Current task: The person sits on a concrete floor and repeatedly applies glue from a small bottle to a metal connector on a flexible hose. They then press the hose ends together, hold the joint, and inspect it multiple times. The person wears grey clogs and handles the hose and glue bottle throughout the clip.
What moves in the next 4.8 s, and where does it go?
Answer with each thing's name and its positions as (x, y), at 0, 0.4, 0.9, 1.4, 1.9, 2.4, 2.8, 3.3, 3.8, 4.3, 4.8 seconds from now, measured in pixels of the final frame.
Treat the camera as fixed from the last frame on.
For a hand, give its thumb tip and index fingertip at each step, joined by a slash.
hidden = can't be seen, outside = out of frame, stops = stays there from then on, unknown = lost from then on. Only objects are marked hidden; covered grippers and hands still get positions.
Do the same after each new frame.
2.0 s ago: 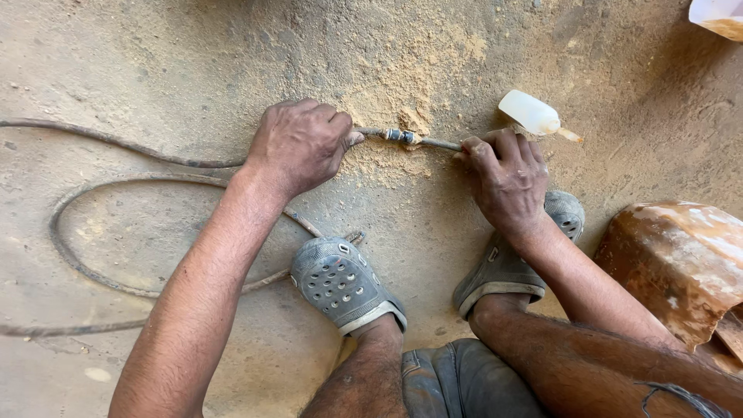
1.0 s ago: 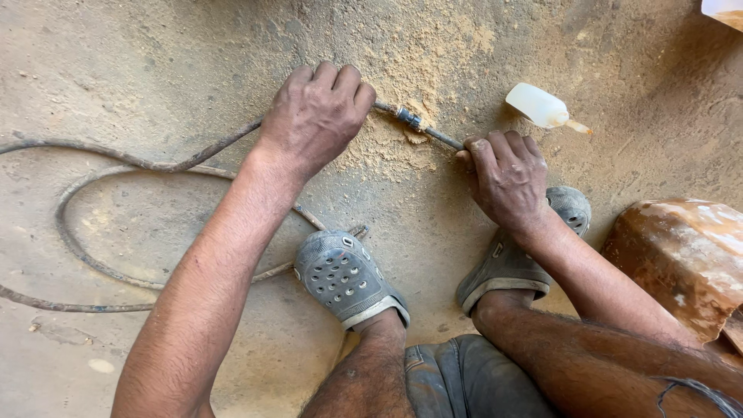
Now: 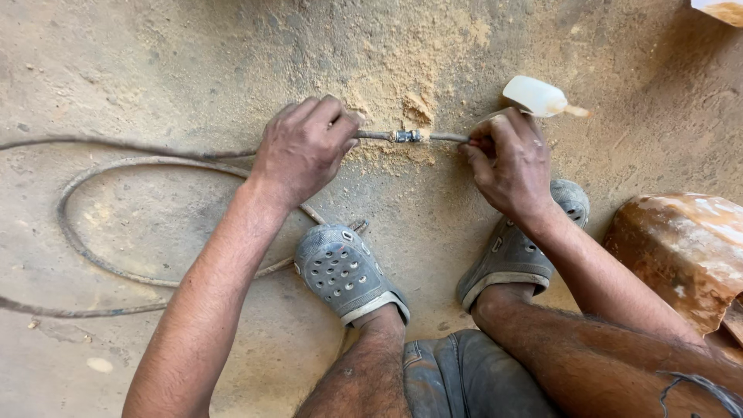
left hand: (347, 136)/(350, 129) (354, 142)/(354, 131) (356, 129)/(347, 122) (346, 137)/(355, 128) (362, 121)/(357, 125) (353, 122)/(355, 129) (345, 122)/(350, 119) (334, 136)/(345, 137) (357, 143)/(353, 137) (351, 128)/(349, 128) (355, 132)/(353, 128)
right hand: (456, 138)/(470, 131) (451, 133)/(458, 126) (450, 130)/(447, 116) (460, 139)/(453, 126) (455, 131)/(456, 136) (447, 145)/(449, 138) (440, 145)/(446, 132) (448, 128)/(450, 128) (443, 118)/(446, 110) (438, 131)/(441, 126) (434, 146)/(441, 134)

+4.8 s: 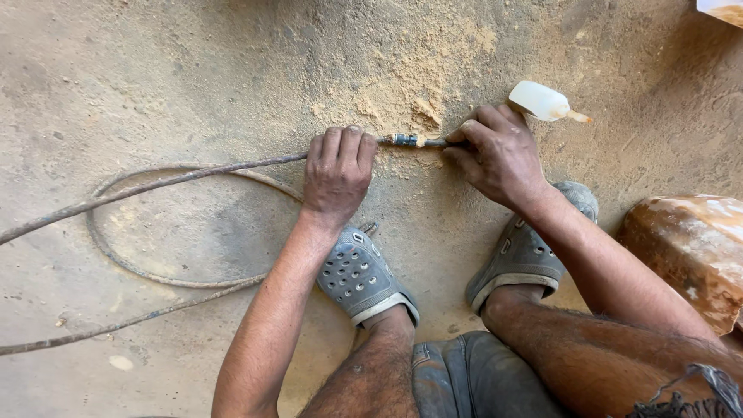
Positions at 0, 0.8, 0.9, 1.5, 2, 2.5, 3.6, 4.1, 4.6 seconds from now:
grey flexible hose with metal connector: (405, 139) (407, 140) (408, 138) (410, 137) (407, 140) (421, 153) (424, 186) (465, 176) (416, 162)
left hand: (365, 136)/(364, 132) (356, 140)/(361, 146) (354, 136)/(359, 147) (371, 130)/(367, 119) (359, 134)/(365, 128) (392, 161)/(371, 158) (412, 192)/(402, 185) (336, 179)/(328, 159) (524, 262)/(522, 222)
right hand: (443, 149)/(450, 137) (451, 133)/(447, 124) (448, 128)/(446, 119) (454, 135)/(446, 126) (454, 144)/(448, 138) (453, 139)/(459, 129) (547, 188)/(545, 133) (496, 225)/(510, 204) (490, 233)/(505, 195)

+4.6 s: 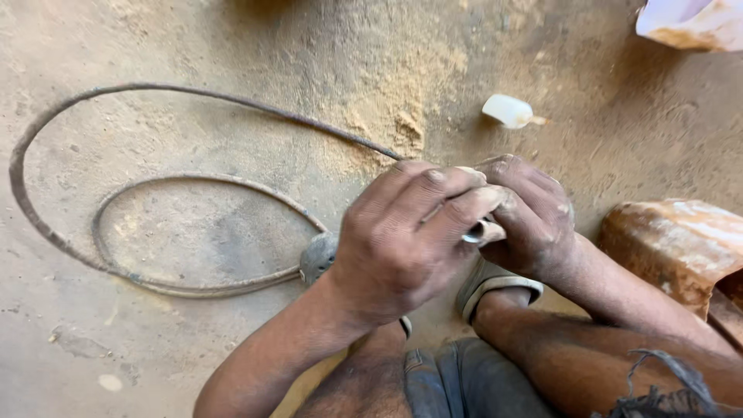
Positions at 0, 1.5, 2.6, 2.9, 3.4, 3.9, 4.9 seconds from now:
grey flexible hose with metal connector: (395, 156) (399, 176) (395, 175) (396, 177) (396, 177) (398, 183) (391, 197)
small white glue bottle: (509, 111) (508, 210) (501, 192) (498, 193) (500, 198) (515, 187) (479, 193)
left hand: (491, 236)/(485, 198) (374, 256)/(344, 234) (369, 256)/(341, 232) (368, 256)/(340, 233) (372, 264)/(342, 240) (397, 277)/(376, 264) (452, 301)/(454, 290)
right hand: (465, 222)/(478, 188) (503, 230)/(529, 189) (500, 212)/(521, 168) (496, 209)/(515, 171) (497, 215)/(516, 173) (515, 205)/(532, 163) (486, 212)/(490, 165)

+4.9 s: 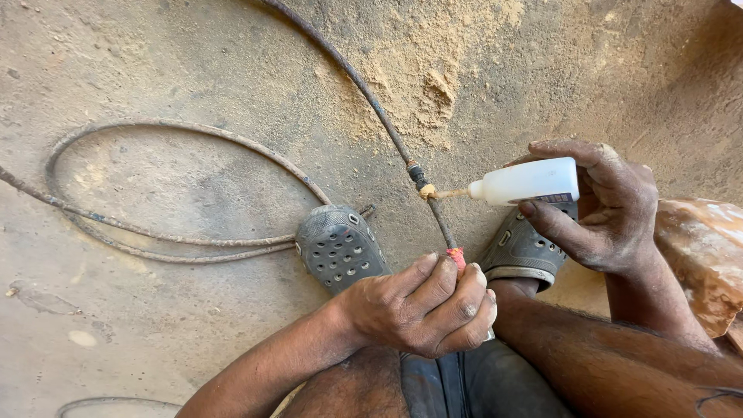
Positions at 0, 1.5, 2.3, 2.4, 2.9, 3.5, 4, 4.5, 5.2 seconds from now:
grey flexible hose with metal connector: (417, 175) (401, 160) (374, 173) stops
small white glue bottle: (525, 183) (544, 171) (477, 180) (469, 181) (449, 184) (446, 188) (445, 191) (449, 185) (457, 180)
left hand: (475, 301)/(481, 291) (477, 279)/(477, 263) (451, 252)/(435, 250) (444, 256)/(429, 253) (442, 258)/(414, 260) (437, 261)/(420, 262) (438, 262)/(422, 261) (436, 260)/(418, 261) (444, 253)/(418, 257)
right hand: (523, 203)/(539, 149) (538, 183)/(560, 129) (476, 195)/(487, 156) (467, 199)/(478, 159) (448, 202)/(451, 164) (444, 205)/(447, 169) (440, 209)/(447, 171) (445, 203)/(455, 164) (453, 196)/(466, 159)

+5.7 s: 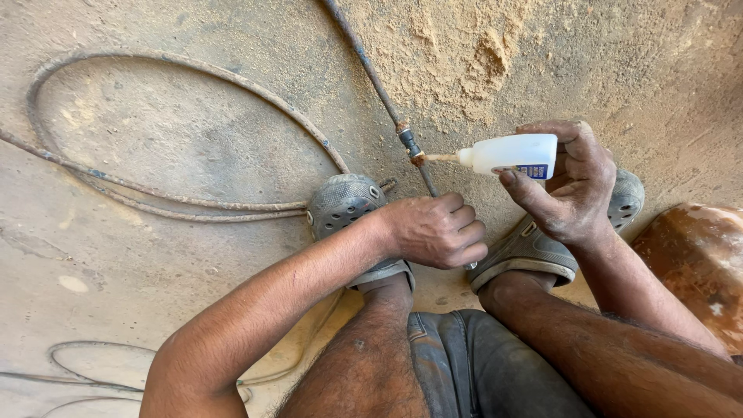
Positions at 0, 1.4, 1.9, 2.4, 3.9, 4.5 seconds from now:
grey flexible hose with metal connector: (409, 140) (423, 132) (425, 132) (425, 131) (294, 15) (282, 35)
small white glue bottle: (510, 156) (531, 151) (536, 153) (536, 156) (556, 146) (569, 149)
left hand: (472, 245)/(455, 240) (463, 239)/(460, 233) (462, 239)/(459, 232) (461, 239)/(459, 232) (325, 178)/(310, 170) (309, 177)/(329, 162)
right hand: (505, 172)/(530, 132) (525, 165)/(555, 133) (531, 164)/(560, 135) (528, 169)/(559, 139) (552, 162)/(580, 135) (561, 168)/(597, 139)

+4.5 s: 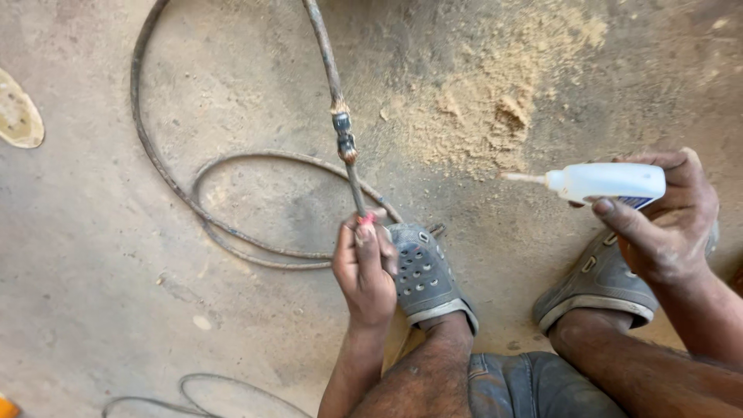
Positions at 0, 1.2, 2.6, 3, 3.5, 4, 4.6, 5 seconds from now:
grey flexible hose with metal connector: (342, 130) (444, 130) (445, 137) (451, 133) (461, 129) (466, 129) stops
small white glue bottle: (607, 183) (591, 207) (609, 170) (607, 172) (599, 177) (599, 180) (604, 184) (638, 174)
left hand: (367, 229)/(384, 216) (458, 230)/(483, 215) (458, 237)/(491, 228) (464, 236)/(485, 222) (473, 229)/(478, 215) (477, 226)/(471, 222) (477, 226)/(469, 224) (462, 209)/(446, 202)
right hand: (601, 202)/(634, 171) (574, 224)/(623, 169) (596, 195)/(643, 144) (594, 195)/(639, 148) (587, 202)/(636, 160) (582, 205)/(633, 158) (588, 203)/(638, 161) (615, 195)/(671, 164)

